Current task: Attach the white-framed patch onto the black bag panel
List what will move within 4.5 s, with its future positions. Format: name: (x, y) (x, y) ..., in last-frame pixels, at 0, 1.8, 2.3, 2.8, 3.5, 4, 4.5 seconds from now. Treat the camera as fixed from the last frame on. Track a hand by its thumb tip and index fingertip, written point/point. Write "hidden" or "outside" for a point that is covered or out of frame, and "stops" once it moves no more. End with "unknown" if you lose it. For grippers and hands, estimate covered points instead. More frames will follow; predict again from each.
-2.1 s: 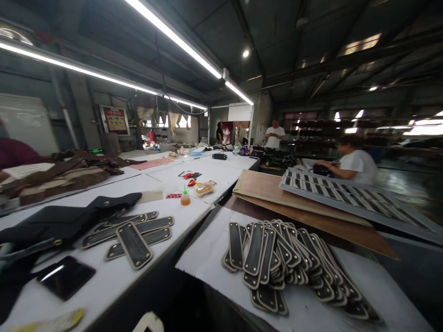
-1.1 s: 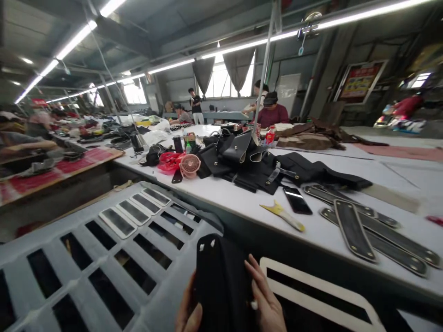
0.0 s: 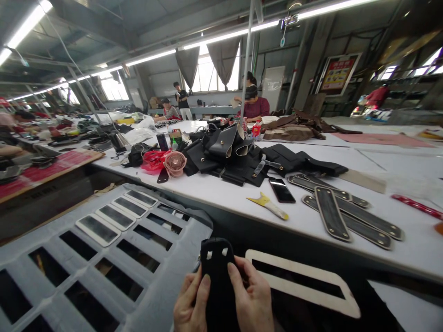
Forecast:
black oblong patch with white frame and metal prongs: (218, 286) (211, 303) (214, 324) outside (219, 304) (215, 302) (215, 293)
black bag panel: (220, 309) (211, 323) (214, 296) (221, 306) (229, 322) (220, 327) (214, 317)
left hand: (209, 278)/(210, 267) (190, 259)/(217, 257) (188, 254)/(207, 267) (198, 258)/(211, 272) (204, 255)/(210, 263) (200, 253)/(205, 250) (200, 271)/(196, 249)
right hand: (230, 262)/(226, 260) (225, 265)/(214, 261) unknown

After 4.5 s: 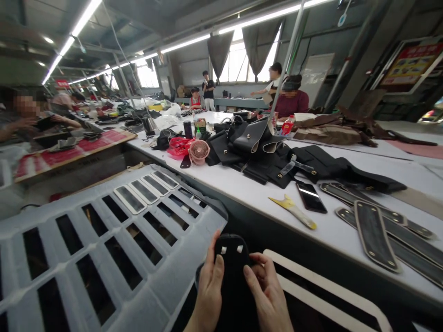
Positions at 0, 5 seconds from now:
black oblong patch with white frame and metal prongs: (233, 281) (217, 290)
black bag panel: (231, 302) (218, 316)
left hand: (220, 257)/(217, 236) (203, 254)/(207, 239)
right hand: (247, 264)/(248, 259) (231, 294)/(231, 268)

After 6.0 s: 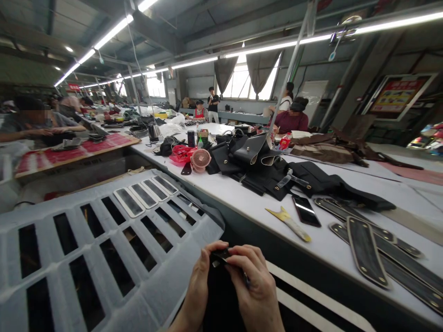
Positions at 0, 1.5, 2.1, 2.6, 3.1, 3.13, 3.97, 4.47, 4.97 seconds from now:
black oblong patch with white frame and metal prongs: (221, 295) (232, 311) (235, 315) (235, 315) (234, 312) (235, 311) (233, 314) (234, 320) (235, 320)
black bag panel: (221, 312) (233, 327) (235, 331) outside (235, 331) (236, 331) (234, 330) (231, 331) outside
left hand: (203, 249)/(224, 249) (212, 260)/(239, 269) (215, 257)/(242, 273) (218, 256)/(243, 272) (221, 254)/(245, 268) (222, 254)/(246, 266) (232, 263)/(246, 258) (242, 280)/(249, 260) (240, 278)/(248, 259)
right hand: (233, 263)/(226, 265) (253, 294)/(241, 300) (258, 304)/(245, 304) (255, 306)/(243, 314) (254, 290)/(244, 290) (252, 285)/(242, 280) (246, 289)/(240, 304) (252, 316)/(242, 314) (248, 312)/(245, 325)

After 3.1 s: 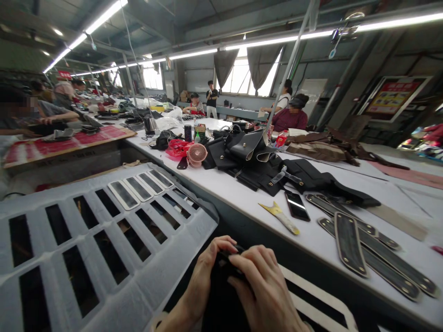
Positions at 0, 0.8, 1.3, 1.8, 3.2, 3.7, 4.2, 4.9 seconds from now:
black oblong patch with white frame and metal prongs: (223, 295) (220, 298) (221, 303) (222, 302) (234, 293) (235, 298) (235, 304) (226, 283)
black bag panel: (223, 312) (220, 311) (218, 313) (219, 315) (229, 310) (239, 290) (236, 282) (226, 303)
left hand: (213, 244)/(235, 255) (222, 252)/(236, 247) (231, 267)/(238, 249) (229, 265)/(238, 249) (237, 266)/(236, 243) (240, 256)/(238, 247) (229, 245)/(235, 242) (219, 239)/(225, 237)
right hand: (240, 272)/(230, 267) (233, 275)/(228, 288) (237, 298)/(229, 297) (234, 295)/(231, 307) (241, 278)/(240, 284) unknown

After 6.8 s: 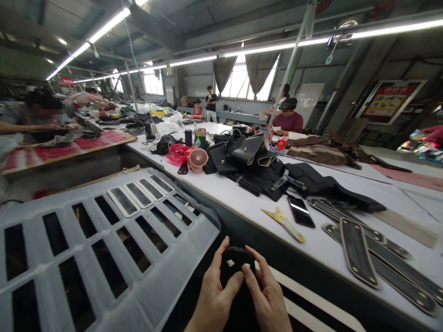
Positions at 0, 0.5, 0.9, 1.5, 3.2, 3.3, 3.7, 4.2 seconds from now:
black oblong patch with white frame and metal prongs: (237, 288) (238, 292) (243, 292) (251, 292) hidden (233, 292) (234, 292) (219, 283)
black bag panel: (238, 309) (241, 315) (250, 315) (256, 314) hidden (233, 316) (231, 319) (220, 309)
left hand: (239, 269)/(228, 240) (239, 283)/(228, 245) (243, 302)/(229, 252) (251, 302)/(237, 253) unknown
right hand: (246, 266)/(245, 249) (246, 269)/(247, 247) (253, 261)/(249, 251) (262, 262)/(260, 263) unknown

